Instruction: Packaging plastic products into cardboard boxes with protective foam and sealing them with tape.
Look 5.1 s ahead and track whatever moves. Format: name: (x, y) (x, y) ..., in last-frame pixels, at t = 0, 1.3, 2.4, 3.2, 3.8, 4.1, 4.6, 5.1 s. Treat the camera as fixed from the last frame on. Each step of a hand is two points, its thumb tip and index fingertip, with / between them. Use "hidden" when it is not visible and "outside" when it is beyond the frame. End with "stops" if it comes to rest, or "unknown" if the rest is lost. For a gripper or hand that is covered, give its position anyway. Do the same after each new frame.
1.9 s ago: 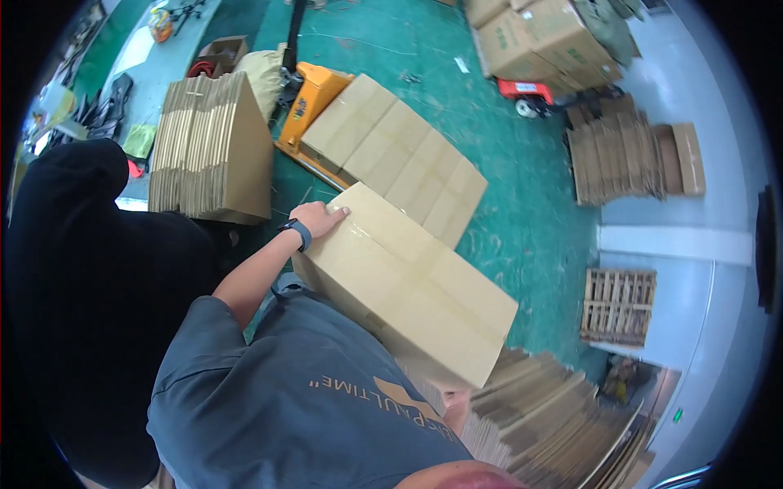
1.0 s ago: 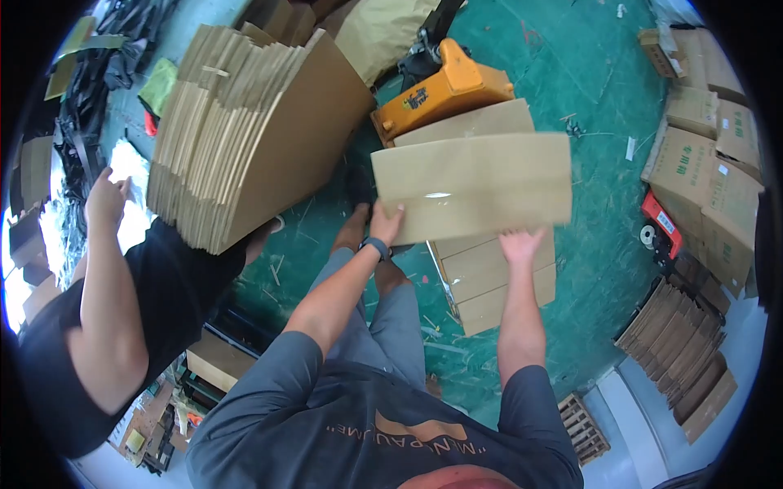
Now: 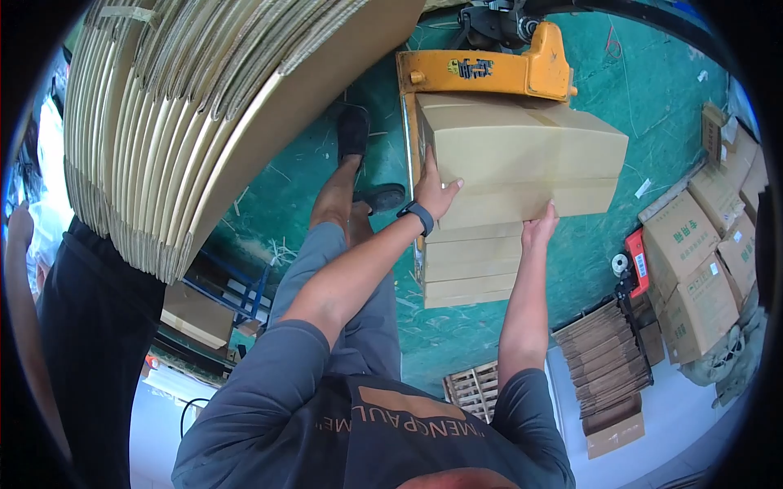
sealed cardboard box: (520, 165) (517, 174) (512, 150) stops
large printed flattened carton: hidden hidden hidden outside outside outside outside (214, 482)
left hand: (461, 182)/(425, 145) (465, 161)/(432, 126) (245, 350)/(250, 343) outside outside outside (215, 447)/(215, 451) outside
right hand: (552, 198)/(553, 197) (608, 165)/(612, 178) (403, 297)/(410, 268) (250, 298)/(250, 289) (215, 332)/(216, 322) (208, 411)/(212, 404) (207, 470)/(216, 467) (158, 446)/(163, 444)

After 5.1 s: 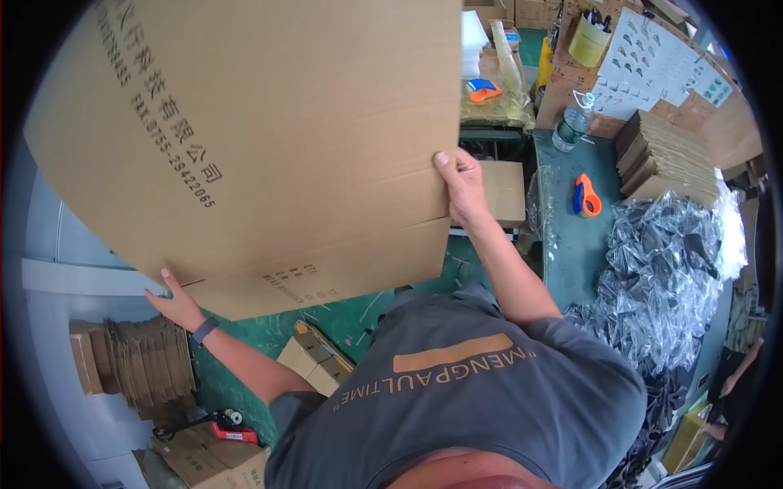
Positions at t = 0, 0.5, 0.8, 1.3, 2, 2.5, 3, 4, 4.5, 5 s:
large printed flattened carton: (263, 141) (165, 156) (136, 109) (172, 41) stops
plain foldable cardboard box: hidden hidden hidden hidden (433, 453) (432, 459) (412, 450) (427, 233) (432, 185) (438, 176)
left hand: (168, 270)/(147, 290) (187, 304)/(158, 294) (122, 234)/(120, 219) (118, 160)/(113, 154) (405, 291)/(420, 283) (408, 298)/(419, 290) (407, 298)/(422, 293) (399, 210)/(421, 192) (438, 156)/(454, 136) (390, 180)/(399, 163)
right hand: (440, 149)/(429, 148) outside/(274, 1) (179, 20)/(186, 20) (406, 276)/(417, 276) (423, 460)/(423, 451) (437, 453)/(426, 455) (409, 438)/(412, 434) (430, 370)/(442, 356) (484, 288)/(499, 278) (480, 155)/(473, 122)

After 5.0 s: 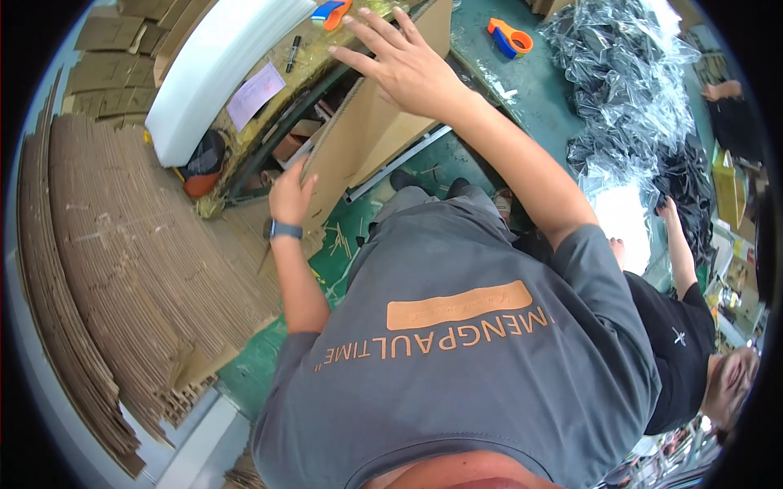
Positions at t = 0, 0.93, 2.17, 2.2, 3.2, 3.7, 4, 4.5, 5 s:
plain foldable cardboard box: (355, 128) (323, 139) (339, 122) (342, 119) (320, 129) (346, 126) (350, 137) (349, 133) (319, 147)
orange and blue tape dispenser: (509, 38) (509, 38) (509, 38) (509, 38) (509, 38) (509, 38) (509, 38) (485, 45) (305, 80)
left hand: (313, 176)/(305, 152) (282, 197)/(280, 188) (283, 219)/(266, 204) (283, 217)/(265, 200) (305, 187)/(283, 163) (317, 164)/(292, 141) (314, 164)/(292, 142) (316, 161)/(290, 133) (328, 145)/(296, 116)
right hand: (387, 73)/(350, 45) (406, 75)/(402, 69) (392, 32)/(398, 25) (393, 34)/(399, 25) (295, 117)/(278, 100) (332, 141)/(322, 117) (459, 36)/(464, 27) (485, 47)/(493, 40) (286, 80)/(301, 72)

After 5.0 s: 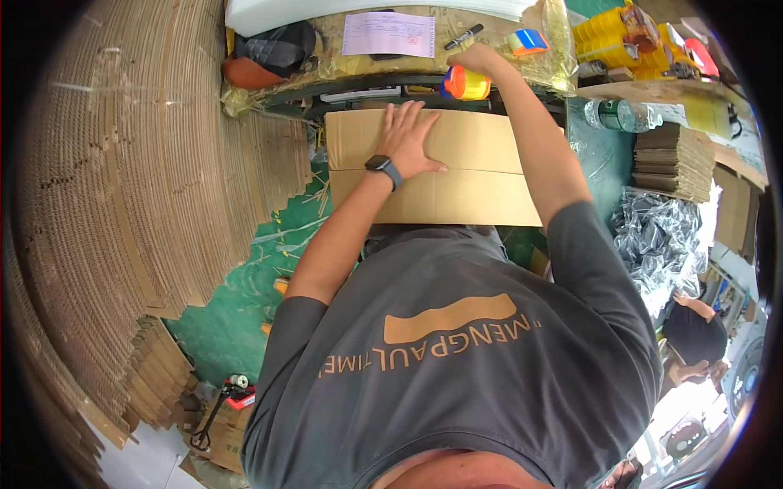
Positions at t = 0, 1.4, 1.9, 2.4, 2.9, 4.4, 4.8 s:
plain foldable cardboard box: (440, 169) (406, 167) (406, 167) (436, 156) (447, 164) (439, 167) (433, 162)
orange and blue tape dispenser: (466, 83) (450, 226) (347, 191) (359, 173) (441, 169) (599, 151) (599, 169)
left hand: (442, 167)/(434, 112) (382, 216)/(406, 186) (289, 192)/(294, 171) (338, 164)/(338, 163) (330, 154)/(334, 164) (445, 135)/(405, 128) (442, 158)/(406, 132)
right hand: (448, 64)/(462, 66) (445, 265)/(452, 228) (386, 206)/(353, 186) (381, 186)/(362, 169) (461, 188)/(446, 168) (592, 170)/(597, 156) (536, 159)/(559, 153)

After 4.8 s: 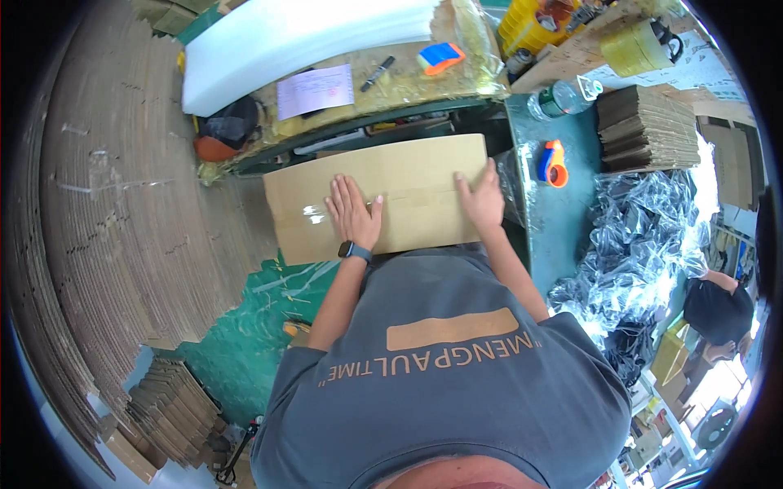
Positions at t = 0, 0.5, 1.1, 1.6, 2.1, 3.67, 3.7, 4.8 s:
plain foldable cardboard box: (379, 198) (363, 185) (414, 171) (414, 137) (438, 146) stops
white foam sheet: (300, 37) (300, 37) (300, 37) (300, 37) (300, 37) outside outside (409, 124)
left hand: (374, 194)/(337, 177) (216, 251)/(229, 227) (286, 205)/(304, 200) (313, 190)/(304, 188) (505, 160)/(490, 125) (341, 24)/(338, 20) (341, 23)/(339, 20) (405, 155)/(396, 141)
right hand: (467, 175)/(497, 162) (546, 196)/(540, 174) (548, 214)/(524, 208) (554, 208)/(555, 208) (660, 264)/(669, 257) (587, 224)/(597, 222) (584, 229)/(594, 226) (422, 155)/(404, 99)

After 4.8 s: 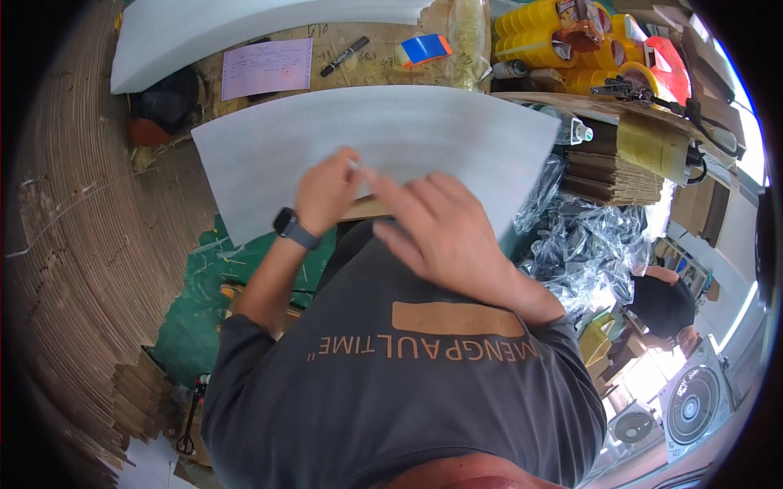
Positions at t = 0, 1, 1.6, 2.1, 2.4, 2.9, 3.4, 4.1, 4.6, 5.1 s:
black plastic product in clear bag: (538, 196) (538, 196) (550, 173) (562, 198) (548, 243) (567, 234) (500, 176) (316, 152) stops
left hand: (363, 176)/(354, 155) (313, 163)/(285, 134) (463, 185)/(464, 153) (549, 227)/(542, 198) (547, 244)/(549, 231) (554, 252)/(561, 223) (491, 218)/(499, 197) (316, 244)/(298, 221) (393, 227)/(392, 195) (505, 258)/(519, 243)
right hand: (391, 221)/(382, 158) (408, 148)/(425, 128) (539, 185)/(557, 188) (541, 232)/(551, 220) (609, 273)/(625, 268) (611, 276)/(625, 268) (527, 251)/(572, 227) (312, 145)/(315, 147) (415, 139)/(415, 120) (596, 264)/(608, 251)

